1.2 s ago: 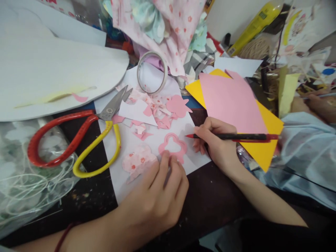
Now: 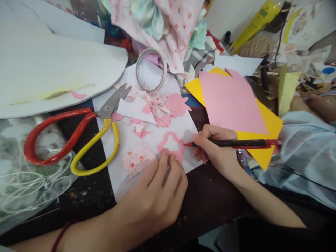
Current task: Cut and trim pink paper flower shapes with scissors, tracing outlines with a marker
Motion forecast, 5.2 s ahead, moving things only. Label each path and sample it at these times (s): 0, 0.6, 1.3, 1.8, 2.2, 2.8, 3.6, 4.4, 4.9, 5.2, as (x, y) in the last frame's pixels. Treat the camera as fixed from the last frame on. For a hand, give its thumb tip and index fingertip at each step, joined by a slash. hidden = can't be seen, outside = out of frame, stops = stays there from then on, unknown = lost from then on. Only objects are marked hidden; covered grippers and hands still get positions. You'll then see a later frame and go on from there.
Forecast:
black and red marker pen: (232, 143) (233, 145) (233, 146) (232, 147) (233, 146) (233, 148) (234, 148) stops

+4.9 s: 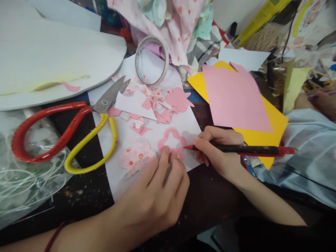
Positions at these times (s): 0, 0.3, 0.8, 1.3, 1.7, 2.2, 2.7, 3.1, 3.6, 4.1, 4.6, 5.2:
black and red marker pen: (239, 149) (239, 149) (246, 148) (241, 154) (242, 156) (241, 157) (242, 157) (242, 158) (240, 159) (241, 159) (239, 158) (240, 157)
right hand: (192, 137)/(203, 153) (191, 139)/(202, 153) (203, 130)/(210, 146) (196, 137)/(202, 151) (194, 138)/(201, 153) (192, 140)/(200, 155) (193, 138)/(200, 154) (193, 140)/(200, 156) (190, 141)/(200, 157) stops

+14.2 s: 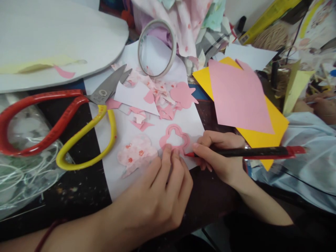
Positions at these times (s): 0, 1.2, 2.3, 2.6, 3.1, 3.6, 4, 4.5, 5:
black and red marker pen: (245, 153) (242, 152) (237, 143) (232, 142) (216, 117) (222, 113) (222, 109) stops
pink paper flower outline cutout: (174, 139) (174, 139) (176, 142) (174, 135) (164, 124) stops
left hand: (181, 185)/(187, 161) (181, 185)/(187, 161) (180, 185)/(183, 168) (175, 177)/(179, 159) (156, 163)/(161, 146) (158, 159)/(162, 143) stops
right hand: (191, 144)/(203, 160) (190, 143)/(201, 158) (185, 143)/(199, 156) (185, 141)/(197, 153) (171, 119)/(185, 133) (172, 115)/(187, 131) (170, 116)/(184, 131) (172, 116)/(186, 131) (175, 117)/(184, 132)

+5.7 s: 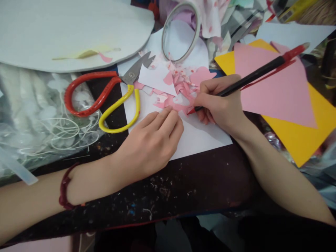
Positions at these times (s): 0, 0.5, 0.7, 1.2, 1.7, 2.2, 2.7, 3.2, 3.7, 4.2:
black and red marker pen: (247, 80) (274, 84) (280, 90) (263, 92) (295, 94) (263, 102) (259, 101) (257, 101) (257, 100) (254, 101)
pink paper flower outline cutout: (181, 101) (181, 101) (182, 99) (186, 99) (190, 104) (186, 105) stops
left hand: (173, 135)/(179, 120) (174, 134)/(180, 119) (173, 135)/(180, 119) (173, 134)/(182, 115) (175, 136)/(185, 119) stops
right hand: (194, 100)/(201, 110) (212, 83)/(222, 96) (216, 80)/(226, 95) (210, 79)/(216, 93) (228, 68)/(234, 89) (202, 96)/(212, 114) (199, 97)/(209, 115) (198, 98)/(208, 115) (198, 98)/(207, 115) (194, 99)/(205, 114)

